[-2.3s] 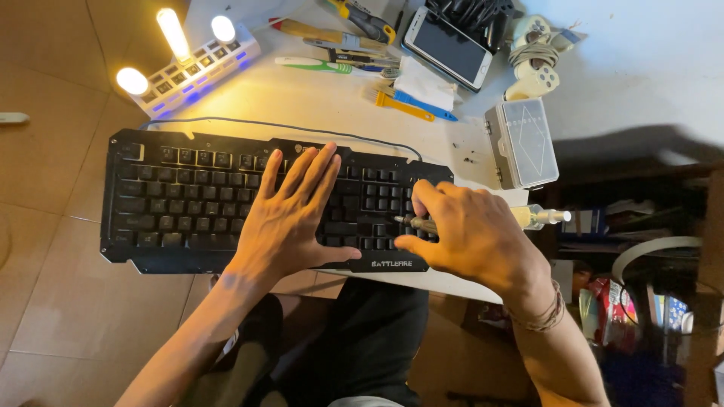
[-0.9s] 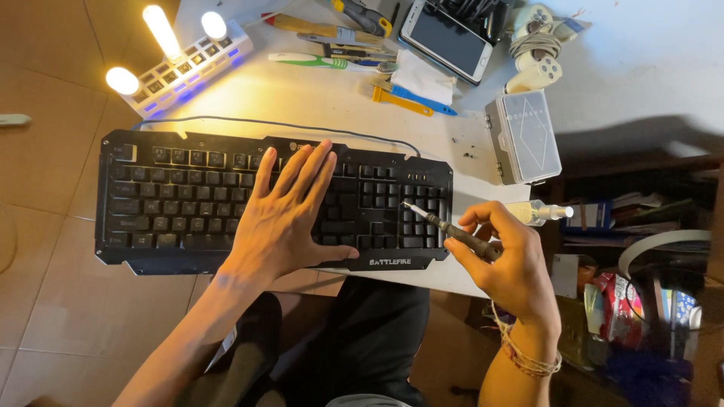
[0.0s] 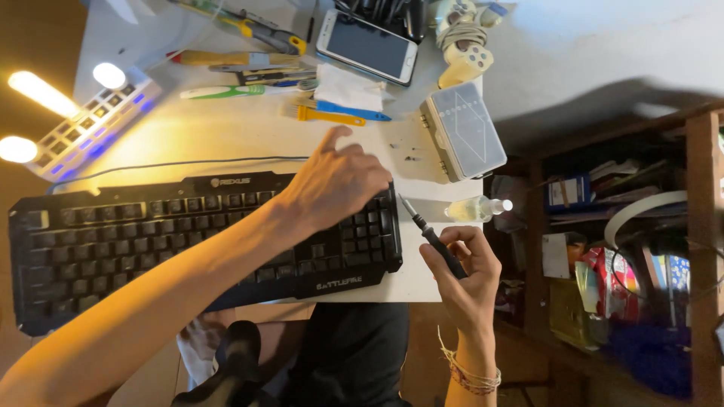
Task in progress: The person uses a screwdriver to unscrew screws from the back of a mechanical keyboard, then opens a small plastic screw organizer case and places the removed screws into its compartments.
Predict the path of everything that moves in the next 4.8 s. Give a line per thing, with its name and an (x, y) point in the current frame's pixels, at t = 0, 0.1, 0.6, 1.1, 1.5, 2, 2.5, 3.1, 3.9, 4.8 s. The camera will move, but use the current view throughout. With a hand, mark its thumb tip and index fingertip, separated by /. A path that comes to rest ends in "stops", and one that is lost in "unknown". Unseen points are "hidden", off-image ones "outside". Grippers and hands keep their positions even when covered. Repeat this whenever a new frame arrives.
dark gray precision screwdriver: (436, 241) (438, 237) (439, 237) (381, 250) (350, 261) (325, 251) hidden hidden hidden (289, 247)
tiny dark screw: (379, 179) (385, 173) (404, 156) hidden hidden hidden hidden hidden hidden hidden
left hand: (382, 179)/(374, 184) (394, 151)/(380, 159) (397, 154)/(394, 162) (289, 203)/(299, 188) (280, 228)/(287, 212) (281, 225)/(286, 215) (280, 230)/(285, 219) (278, 278)/(294, 258) (286, 256)/(311, 252) (299, 251)/(292, 240)
right hand: (422, 247)/(439, 244) (425, 242)/(442, 239) (426, 246)/(440, 241) (371, 267)/(380, 253) (346, 263)/(347, 258) (338, 257)/(325, 258) (314, 237)/(302, 230) (247, 255)/(223, 219) (418, 260)/(414, 236) (377, 251)/(390, 220)

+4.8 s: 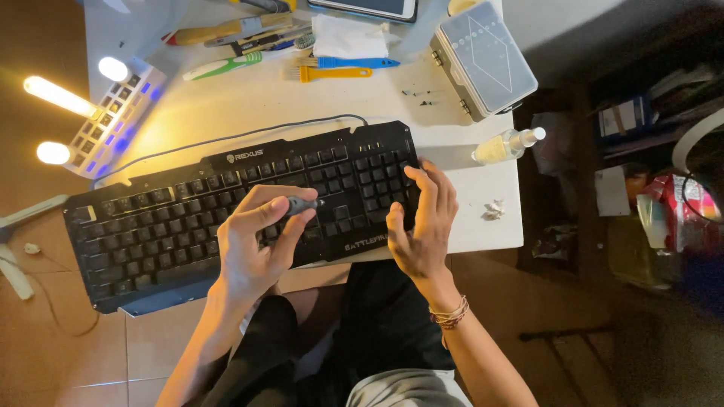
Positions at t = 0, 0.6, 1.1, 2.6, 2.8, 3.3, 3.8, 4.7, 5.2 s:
dark gray precision screwdriver: (297, 205) (305, 207) (304, 202) (270, 209) (263, 206) (270, 184) (285, 182) (190, 169) (219, 146)
tiny dark screw: hidden hidden hidden (315, 203) (315, 202) (347, 202) (415, 114) hidden hidden
left hand: (310, 209)/(298, 197) (321, 207)/(302, 203) (326, 215)/(297, 191) (294, 213)/(233, 197) (283, 209)/(216, 201) (283, 182)/(208, 167) (299, 184)/(230, 160) (205, 176)/(133, 173) (227, 153)/(173, 136)
right hand: (396, 204)/(405, 170) (392, 207)/(399, 166) (393, 210)/(397, 167) (389, 207)/(396, 167) (389, 207)/(396, 168) (349, 201)/(353, 200) (416, 117)/(416, 121) (352, 163)/(346, 157) (322, 153)/(319, 145)

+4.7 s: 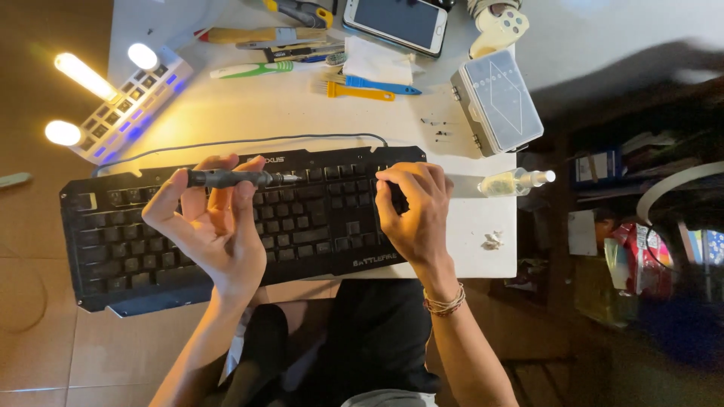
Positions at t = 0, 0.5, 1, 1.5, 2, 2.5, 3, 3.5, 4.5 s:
dark gray precision screwdriver: (240, 179) (268, 158) (276, 156) (275, 155) (283, 156) (313, 153) (301, 145) (304, 145) (307, 152)
left hand: (249, 186)/(190, 179) (270, 165)/(229, 145) (278, 162)/(242, 141) (277, 159)/(245, 138) (280, 161)/(255, 139) (327, 161)/(322, 149) (312, 151)/(295, 130) (309, 152)/(305, 130) (322, 150)/(305, 134)
right hand: (382, 186)/(378, 179) (353, 172)/(351, 165) (352, 173)/(351, 165) (353, 173)/(352, 164) (353, 174)/(353, 165) (408, 167)/(402, 157) (392, 169)/(386, 162) (384, 170)/(379, 162) (385, 170)/(380, 161)

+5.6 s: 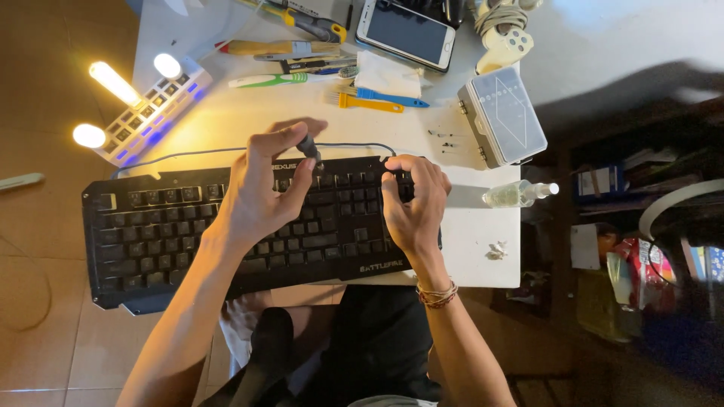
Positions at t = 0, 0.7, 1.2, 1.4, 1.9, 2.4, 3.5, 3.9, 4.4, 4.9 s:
dark gray precision screwdriver: (310, 150) (289, 141) (345, 141) (359, 145) (362, 155) (352, 159) (158, 156) (153, 166) (149, 168) (164, 172)
tiny dark screw: hidden (352, 168) (417, 164) (448, 158) (433, 162) hidden hidden hidden hidden hidden
left hand: (316, 156)/(307, 124) (297, 147)/(236, 111) (353, 149)/(298, 111) (366, 155)/(316, 114) (371, 165)/(327, 123) (360, 167)/(316, 126) (187, 162)/(91, 137) (177, 171)/(96, 145) (171, 172)/(91, 147) (182, 176)/(115, 150)
right hand: (389, 177)/(384, 167) (367, 180)/(375, 164) (419, 167)/(422, 165) (448, 161)/(448, 160) (447, 170)/(443, 160) (454, 174)/(447, 146) (332, 167)/(319, 156) (275, 163)/(268, 163) stops

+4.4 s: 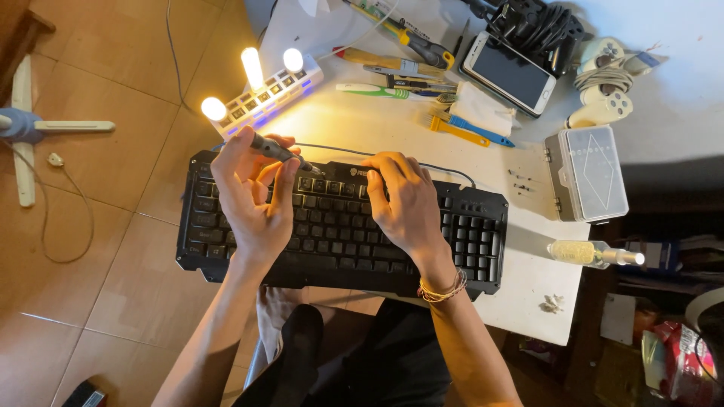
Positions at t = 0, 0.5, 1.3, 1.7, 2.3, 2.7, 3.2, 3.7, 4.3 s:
dark gray precision screwdriver: (281, 153) (291, 159) (307, 165) (313, 170) (302, 165) (301, 161) (305, 167) (305, 164) (299, 159)
left hand: (293, 159)/(246, 125) (300, 164)/(263, 131) (315, 169)/(301, 148) (329, 172)/(305, 160) (307, 172)/(288, 156) (304, 170)/(285, 147) (309, 174)/(295, 155) (318, 163)/(293, 153) (309, 166)/(282, 142)

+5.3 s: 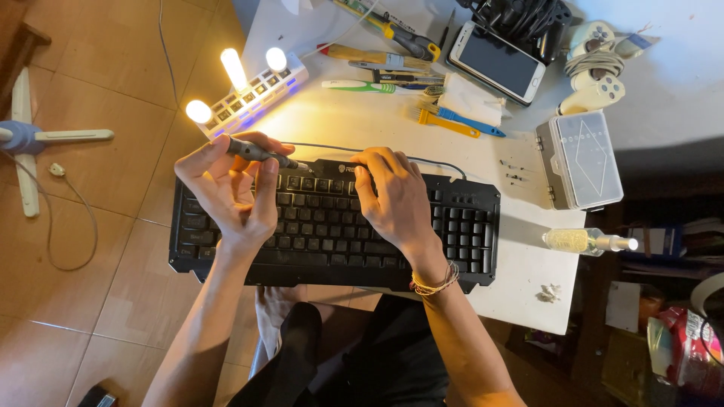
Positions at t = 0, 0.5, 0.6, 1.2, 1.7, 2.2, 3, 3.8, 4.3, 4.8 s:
dark gray precision screwdriver: (265, 155) (268, 156) (268, 157) (271, 157) (271, 158) (273, 159) (287, 165) (275, 157) (271, 155) (330, 159)
tiny dark screw: hidden hidden hidden hidden hidden hidden hidden (314, 169) (330, 169) (387, 181)
left hand: (275, 159)/(223, 135) (280, 161)/(230, 138) (279, 160)/(230, 137) (281, 164)/(235, 140) (281, 163)/(236, 142) (281, 164)/(239, 142) (303, 170)/(264, 151) (292, 158)/(239, 136) (291, 160)/(221, 133) (348, 169)/(286, 139)
right hand: (359, 168)/(353, 164) (359, 169)/(353, 165) (360, 169)/(354, 164) (359, 169)/(353, 164) (359, 169)/(353, 165) (360, 169)/(354, 165) (360, 169)/(354, 165) (360, 170)/(354, 165) (342, 183)/(346, 159) (379, 190)/(378, 171)

